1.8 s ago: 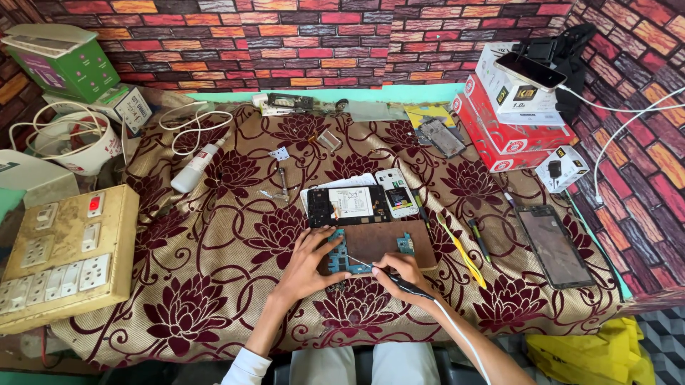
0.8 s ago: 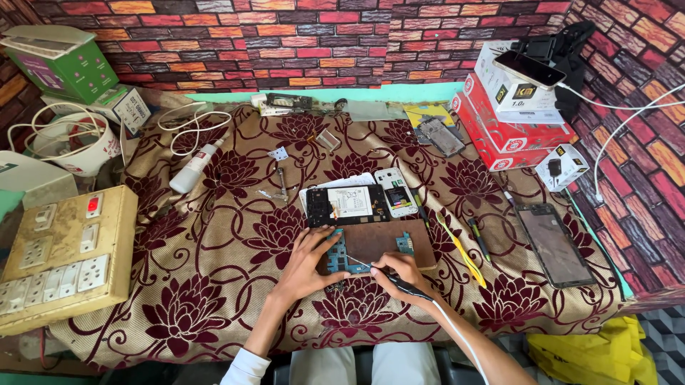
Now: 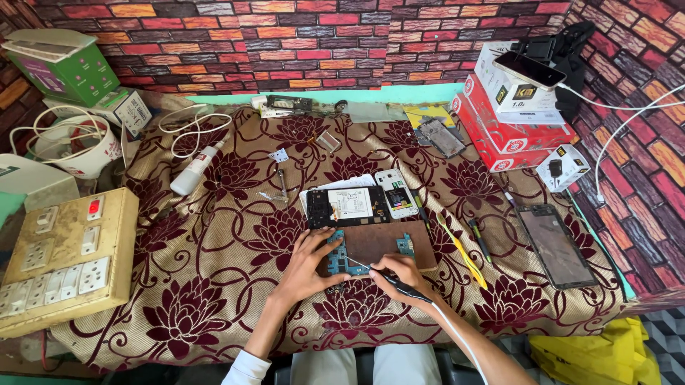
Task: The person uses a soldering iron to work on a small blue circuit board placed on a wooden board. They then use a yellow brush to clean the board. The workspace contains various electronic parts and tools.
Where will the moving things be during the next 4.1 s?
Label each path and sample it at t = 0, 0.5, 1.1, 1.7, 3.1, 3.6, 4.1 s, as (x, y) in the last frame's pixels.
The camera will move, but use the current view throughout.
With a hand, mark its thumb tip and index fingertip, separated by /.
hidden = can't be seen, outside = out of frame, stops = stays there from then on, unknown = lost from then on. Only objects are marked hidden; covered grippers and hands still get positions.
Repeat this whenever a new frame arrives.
black soldering iron with white cord: (392, 279) (388, 280) (396, 277) (395, 279) (427, 286) (427, 293) (427, 293)
yellow toothbrush: (462, 252) (462, 252) (462, 252) (462, 252) (462, 252) (462, 251) (458, 237)
right hand: (373, 275)/(376, 272) (372, 274)/(375, 271) (371, 274)/(374, 271) (374, 272)/(376, 269) (435, 278)/(423, 268) (467, 263)/(472, 249) (473, 260)/(466, 241)

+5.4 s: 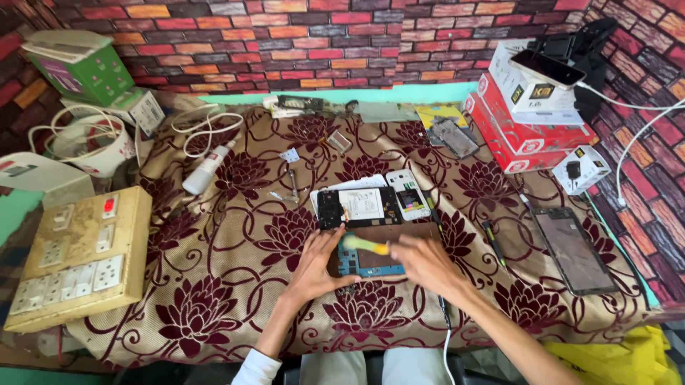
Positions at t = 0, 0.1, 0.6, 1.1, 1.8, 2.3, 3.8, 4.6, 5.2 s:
yellow toothbrush: (383, 248) (379, 261) (388, 261) (396, 251) (457, 233) (417, 228) (436, 243) (447, 235) (450, 237)
right hand: (413, 261)/(397, 256) (405, 269)/(389, 261) (410, 271)/(396, 266) (421, 265)/(403, 254) (472, 248)/(465, 235) (445, 243)/(427, 231) (461, 255)/(445, 244) (475, 273)/(456, 247) (442, 305)/(433, 293)

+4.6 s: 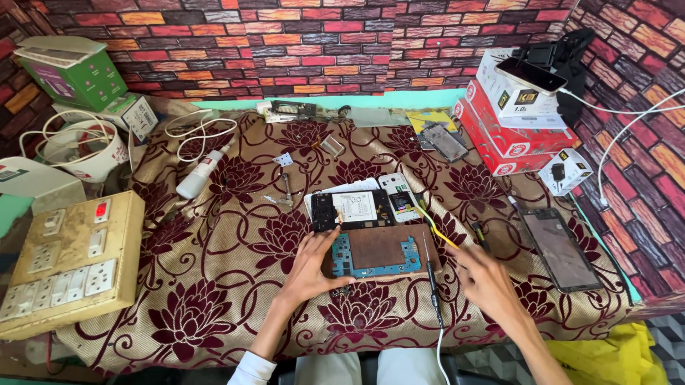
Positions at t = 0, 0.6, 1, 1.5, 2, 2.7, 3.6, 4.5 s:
black soldering iron with white cord: (432, 282) (438, 284) (433, 287) (456, 275) (462, 274) (468, 276) (466, 265) (440, 263)
blue circuit board: (374, 271) (374, 271) (374, 271) (374, 271) (374, 271) (374, 271) (369, 267) (347, 262)
left hand: (355, 284)/(336, 226) (354, 285)/(335, 226) (354, 285)/(337, 225) (355, 285)/(335, 225) (353, 283)/(335, 225) (350, 280)/(334, 225) (346, 283)/(331, 225) (368, 278)/(360, 232)
right hand: (469, 274)/(451, 249) (438, 306)/(429, 294) (443, 313)/(424, 300) (444, 292)/(446, 280) (461, 267)/(461, 276) (448, 264)/(448, 268) (434, 249)/(436, 258) (410, 260)/(409, 259)

